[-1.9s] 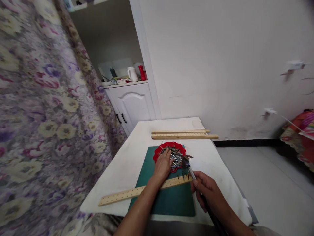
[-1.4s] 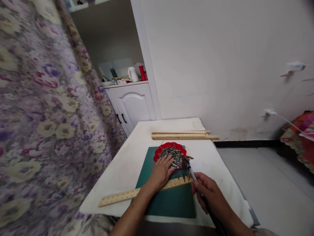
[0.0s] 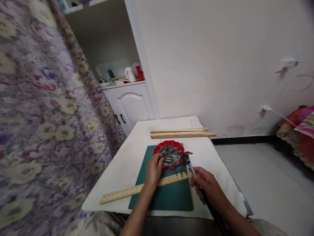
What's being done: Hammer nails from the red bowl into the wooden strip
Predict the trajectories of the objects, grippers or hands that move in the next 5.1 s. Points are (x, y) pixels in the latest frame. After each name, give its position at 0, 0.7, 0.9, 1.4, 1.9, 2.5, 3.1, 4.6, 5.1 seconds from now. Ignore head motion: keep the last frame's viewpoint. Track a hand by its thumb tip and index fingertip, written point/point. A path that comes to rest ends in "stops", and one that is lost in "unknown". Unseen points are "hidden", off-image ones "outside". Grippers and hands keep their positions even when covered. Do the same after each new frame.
claw hammer with black handle: (198, 180) (200, 181) (199, 181) (195, 186) (190, 189) (190, 189) (197, 180) (195, 184) (190, 185)
wooden strip with holes and nails: (145, 187) (145, 187) (145, 187) (145, 187) (145, 187) (145, 187) (143, 189) (128, 196) (132, 182)
metal nail: (163, 157) (175, 175) (176, 175) (177, 176) (177, 176) (177, 176) (176, 177) hidden hidden
left hand: (164, 159)/(165, 160) (175, 176)/(176, 180) (175, 176)/(176, 179) (177, 177)/(177, 180) (177, 177)/(178, 181) (177, 178)/(178, 182) (168, 184)/(169, 179) (157, 190)/(157, 177) (151, 189)/(153, 175)
right hand: (192, 174)/(192, 177) (195, 174)/(192, 172) (194, 175)/(191, 173) (190, 182)/(187, 181) (187, 187)/(182, 186) (187, 188)/(183, 186) (193, 176)/(190, 174) (191, 180)/(189, 181) (187, 182)/(185, 182)

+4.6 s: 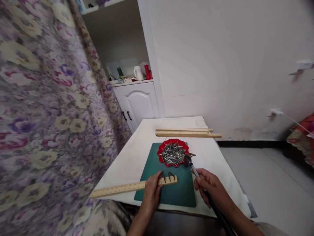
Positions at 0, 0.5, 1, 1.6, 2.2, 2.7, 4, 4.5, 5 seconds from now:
claw hammer with black handle: (200, 180) (195, 181) (193, 182) (192, 184) (191, 183) (188, 183) stops
wooden strip with holes and nails: (134, 187) (138, 174) (139, 175) (137, 175) (136, 175) (132, 190) stops
left hand: (162, 184)/(162, 172) (156, 182)/(158, 170) (162, 194)/(163, 186) (159, 191)/(161, 182) (157, 175)/(159, 178) (161, 179)/(166, 175) (170, 185)/(174, 170) (171, 182)/(174, 176) (170, 182)/(173, 170)
right hand: (196, 176)/(193, 177) (192, 178)/(190, 178) (189, 180)/(187, 180) (188, 182)/(186, 181) (185, 181)/(184, 179) (181, 180)/(181, 171) (183, 180)/(181, 171) (183, 181)/(180, 173) (183, 182)/(180, 173)

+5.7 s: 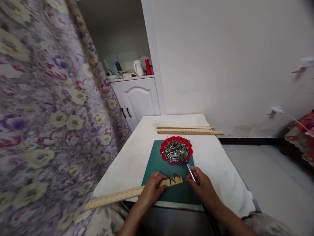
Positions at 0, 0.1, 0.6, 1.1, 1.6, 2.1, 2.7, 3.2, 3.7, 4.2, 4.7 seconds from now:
claw hammer with black handle: (195, 181) (195, 181) (198, 179) (199, 180) (199, 180) (196, 190) (195, 191) (195, 190) (199, 183) stops
wooden strip with holes and nails: (136, 191) (137, 193) (145, 211) (149, 210) (150, 209) (145, 215) (145, 215) (145, 215) (144, 215) (154, 204) (156, 200)
left hand: (166, 186)/(169, 181) (167, 185)/(170, 180) (172, 186)/(173, 183) (174, 180)/(173, 173) (176, 176)/(178, 176) (177, 175)/(178, 176) (178, 176)/(179, 178) (178, 175)/(179, 177) (172, 172)/(174, 172) (174, 168)/(180, 168) (177, 171)/(181, 173)
right hand: (190, 178)/(187, 169) (190, 178)/(187, 169) (191, 176)/(189, 168) (192, 176)/(191, 168) (192, 178)/(190, 170) (192, 193)/(187, 185) (191, 195)/(185, 185) (191, 194)/(186, 186) (194, 183)/(191, 177) stops

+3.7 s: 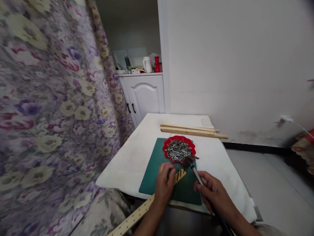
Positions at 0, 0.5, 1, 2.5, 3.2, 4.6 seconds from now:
wooden strip with holes and nails: (145, 207) (156, 199) (157, 195) (158, 194) (158, 194) (149, 205)
left hand: (175, 170)/(176, 170) (176, 166)/(182, 166) (179, 170)/(182, 171) (178, 170)/(181, 173) (178, 170)/(182, 172) (180, 189)/(183, 181)
right hand: (196, 183)/(193, 176) (195, 181)/(193, 177) (194, 181)/(193, 178) (189, 180)/(187, 175) (192, 179)/(190, 174) (199, 184)/(197, 179)

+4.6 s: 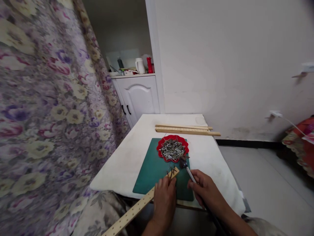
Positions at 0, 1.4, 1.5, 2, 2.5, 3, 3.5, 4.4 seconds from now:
claw hammer with black handle: (195, 182) (186, 192) (184, 192) (184, 192) (192, 183) (196, 181) (197, 180) (200, 181)
wooden strip with holes and nails: (141, 205) (135, 212) (134, 212) (132, 213) (134, 211) (128, 204) (136, 176) (146, 171)
left hand: (173, 187)/(176, 179) (168, 179)/(169, 184) (167, 180)/(168, 184) (167, 180)/(168, 183) (163, 188)/(163, 180) (155, 185)/(157, 183) (155, 175)/(157, 172) (177, 193)/(178, 183)
right hand: (189, 181)/(187, 177) (180, 193)/(176, 185) (179, 195)/(175, 186) (179, 195)/(174, 187) (186, 182)/(184, 178) (189, 180)/(187, 175) (191, 179)/(189, 175) (193, 179)/(191, 175)

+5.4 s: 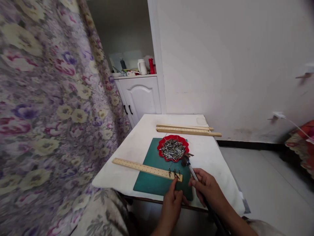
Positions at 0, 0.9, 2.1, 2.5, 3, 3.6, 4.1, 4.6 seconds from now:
claw hammer with black handle: (198, 183) (191, 183) (190, 183) (198, 185) (197, 198) (197, 195) (203, 172) (210, 170)
left hand: (182, 189)/(176, 178) (184, 190)/(178, 179) (179, 180)/(181, 181) (179, 179)/(181, 181) (178, 180)/(181, 183) (178, 180)/(181, 184) (170, 186)/(171, 180) (158, 175)/(160, 170)
right hand: (191, 180)/(189, 175) (186, 179)/(185, 175) (185, 181)/(185, 175) (192, 181)/(191, 179) (191, 197)/(187, 192) (190, 195)/(187, 190) (197, 169)/(196, 165) (204, 166)/(202, 163)

